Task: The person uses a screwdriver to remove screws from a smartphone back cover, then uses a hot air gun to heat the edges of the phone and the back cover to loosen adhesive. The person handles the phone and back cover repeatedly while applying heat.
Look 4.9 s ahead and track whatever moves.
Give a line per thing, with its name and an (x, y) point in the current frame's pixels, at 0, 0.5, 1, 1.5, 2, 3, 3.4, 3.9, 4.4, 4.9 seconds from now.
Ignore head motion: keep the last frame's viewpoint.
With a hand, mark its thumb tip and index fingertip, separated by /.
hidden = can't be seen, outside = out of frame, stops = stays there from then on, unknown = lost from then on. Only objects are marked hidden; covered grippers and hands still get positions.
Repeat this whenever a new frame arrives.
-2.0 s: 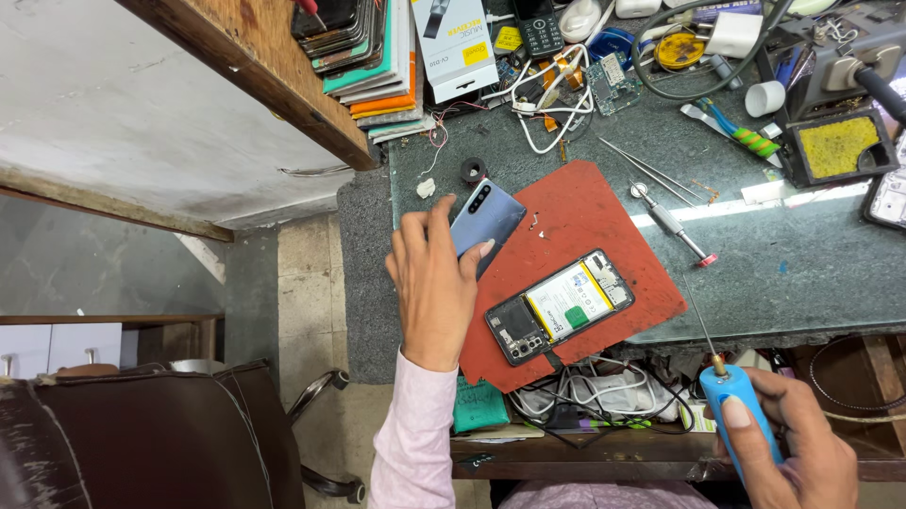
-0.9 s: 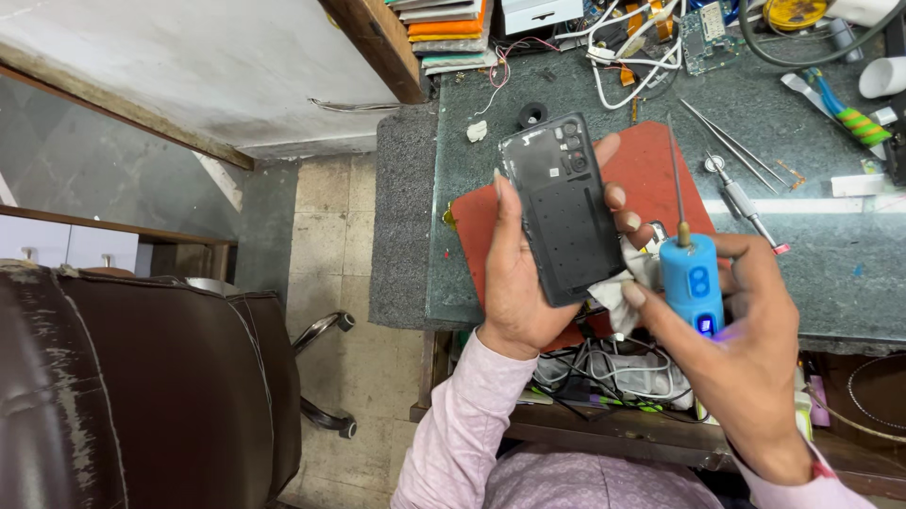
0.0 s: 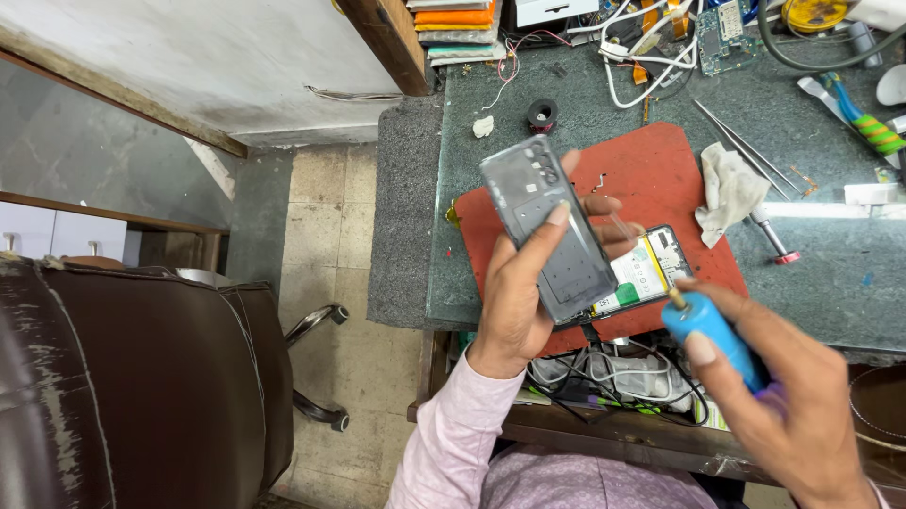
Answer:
phone back cover: (548, 229) (540, 228) (534, 254) (537, 262) (521, 258) (500, 254) (486, 252) (472, 258) (480, 260) (583, 335)
blue rotary tool with metal rod: (712, 341) (677, 392) (641, 410) (630, 408) (629, 409) (631, 411) (629, 411) (629, 412) (634, 415) (754, 373)
left hand: (558, 210)/(573, 154) (435, 200)/(574, 169) (405, 227)/(554, 196) (411, 237)/(546, 223) (392, 244)/(519, 217) (375, 253)/(493, 211) (363, 259)/(471, 206) (351, 284)/(453, 210) (361, 277)/(468, 205) (530, 223)/(637, 229)
right hand: (694, 339)/(696, 285) (662, 397)/(661, 344) (619, 409)/(619, 357) (612, 409)/(612, 356) (608, 411)/(611, 357) (609, 413)/(612, 356) (608, 413)/(612, 355) (607, 414)/(611, 357) (612, 412)/(617, 355) (698, 373)/(732, 313)

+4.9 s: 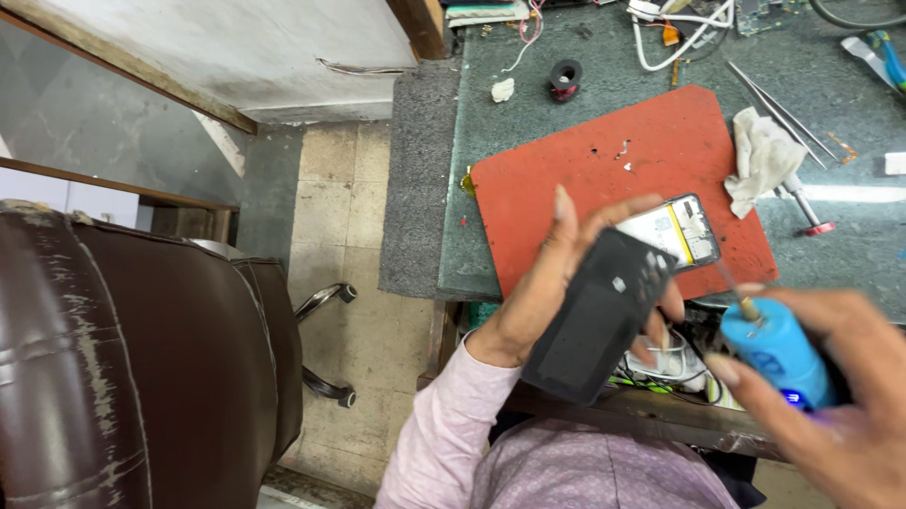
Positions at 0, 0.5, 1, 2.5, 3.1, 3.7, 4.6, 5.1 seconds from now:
phone back cover: (600, 315) (661, 280) (561, 254) (548, 253) (550, 251) (548, 246) (524, 238) (522, 237)
blue rotary tool with metal rod: (777, 356) (847, 292) (711, 346) (694, 365) (697, 364) (706, 361) (700, 371) (701, 371)
left hand: (550, 198)/(659, 208) (498, 224)/(652, 226) (547, 220)/(614, 202) (535, 224)/(606, 213) (537, 224)/(608, 212) (531, 218)/(606, 203) (499, 211)/(574, 183) (496, 209)/(563, 173)
right hand: (718, 356)/(756, 295) (777, 283)/(814, 239) (699, 342)/(699, 293) (667, 362)/(683, 306) (669, 360)/(689, 304) (676, 356)/(697, 302) (672, 367)/(694, 311) (673, 368)/(697, 311)

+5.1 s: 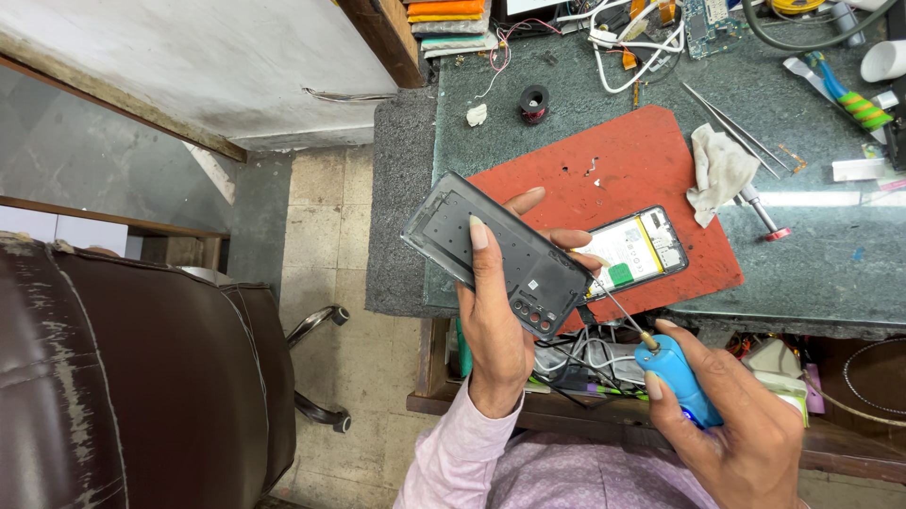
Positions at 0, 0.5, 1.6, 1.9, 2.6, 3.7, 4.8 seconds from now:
phone back cover: (498, 256) (504, 258) (504, 254) (491, 251) (490, 247) (567, 305) (659, 377)
blue rotary tool with metal rod: (678, 380) (674, 377) (673, 375) (675, 382) (670, 397) (738, 362) (758, 348)
left hand: (471, 230)/(536, 193) (481, 234)/(545, 197) (481, 230)/(544, 190) (467, 227)/(530, 186) (462, 222)/(527, 182) (491, 218)/(617, 240) (647, 411)/(694, 397)
right hand: (651, 378)/(670, 322) (651, 375)/(668, 320) (647, 371)/(668, 317) (647, 379)/(667, 325) (646, 396)/(660, 338) (705, 367)/(722, 308) (759, 390)/(696, 305)

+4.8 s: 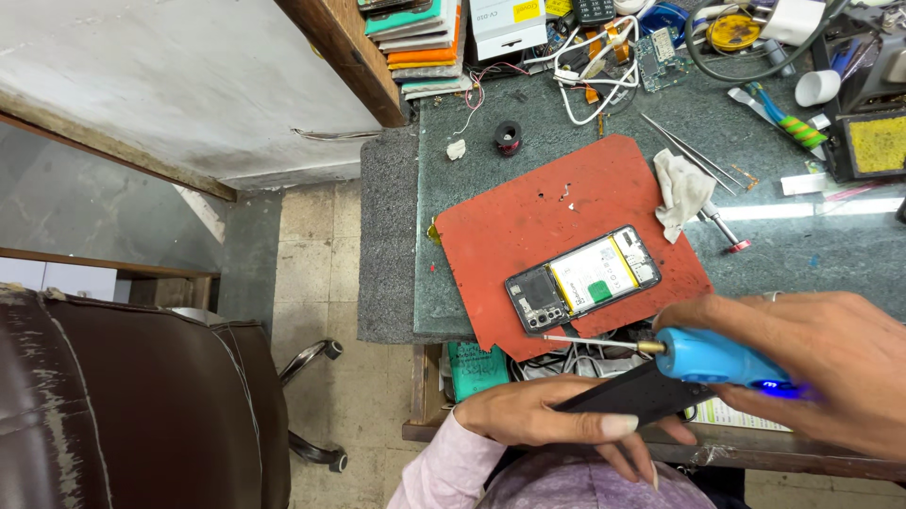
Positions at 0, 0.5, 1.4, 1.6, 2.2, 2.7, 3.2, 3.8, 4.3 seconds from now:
phone back cover: (633, 396) (624, 353) (497, 231) (497, 231) (497, 231) (497, 231) (497, 231) (504, 211) (473, 256)
blue rotary tool with metal rod: (725, 362) (757, 322) (612, 367) (597, 372) (550, 397) (623, 408) (685, 376) (684, 389) (651, 383)
left hand: (623, 430)/(669, 413) (609, 373)/(640, 363) (501, 281)/(518, 281) (494, 289)/(505, 289) (442, 309)/(436, 312) (260, 268)/(259, 266) (323, 243)/(273, 222) (508, 232)/(473, 227) (475, 256)/(516, 211)
right hand: (730, 403)/(665, 324) (721, 358)/(710, 277) (585, 383)/(586, 322) (571, 389)/(570, 327) (522, 420)/(528, 351) (599, 423)/(598, 371) (668, 374)/(661, 333) (678, 374)/(662, 334) (632, 382)/(635, 335)

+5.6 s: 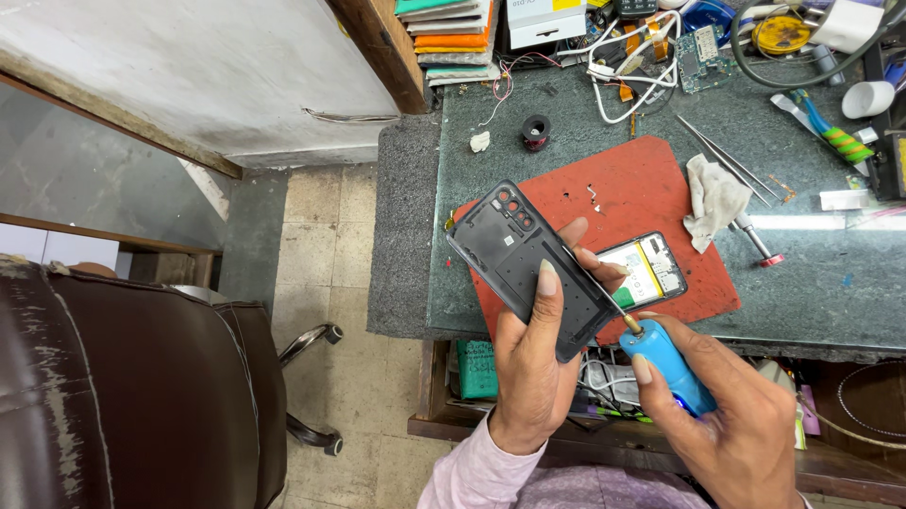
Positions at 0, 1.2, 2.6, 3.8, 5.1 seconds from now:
phone back cover: (531, 270) (519, 267) (486, 252) (542, 271) (543, 272)
left hand: (542, 273)/(576, 229) (523, 264)/(551, 213) (481, 251)/(512, 201) (559, 277)/(586, 239) (563, 280)/(576, 230)

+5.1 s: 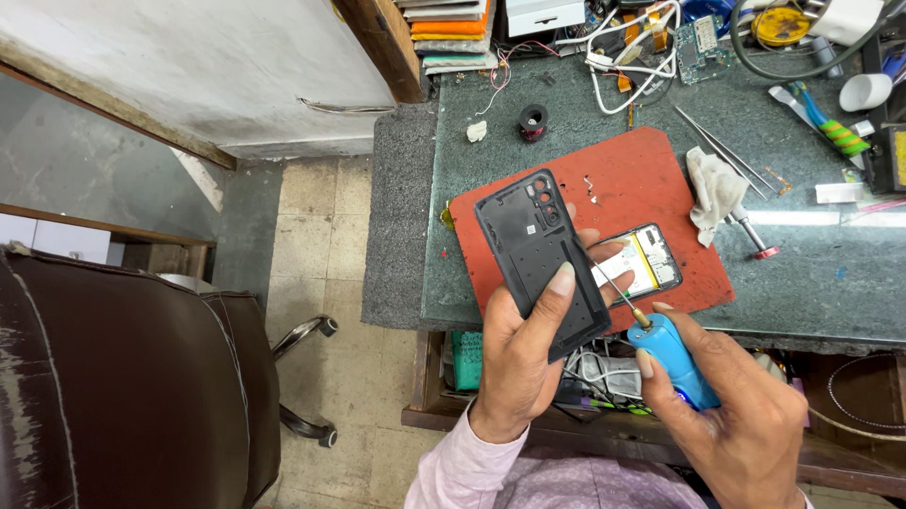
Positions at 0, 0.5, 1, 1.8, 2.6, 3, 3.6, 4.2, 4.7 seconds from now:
phone back cover: (542, 264) (549, 266) (496, 242) (488, 244) (539, 258) (531, 256) (557, 254) (554, 266) (565, 267)
blue rotary tool with metal rod: (672, 362) (677, 362) (638, 414) (642, 413) (649, 367) (643, 378) (667, 367) (689, 390) (763, 374)
left hand: (562, 273)/(576, 222) (563, 272)/(587, 229) (479, 244)/(494, 183) (472, 251)/(483, 186) (530, 269)/(578, 233) (524, 265)/(540, 209) (554, 285)/(598, 243) (531, 263)/(591, 241) (543, 268)/(608, 248)
right hand: (645, 356)/(665, 308) (649, 353)/(669, 309) (613, 419)/(620, 365) (616, 417)/(626, 366) (586, 345)/(652, 325) (583, 356)/(648, 340) (600, 345)/(668, 334) (614, 366)/(682, 344) (674, 333)/(761, 326)

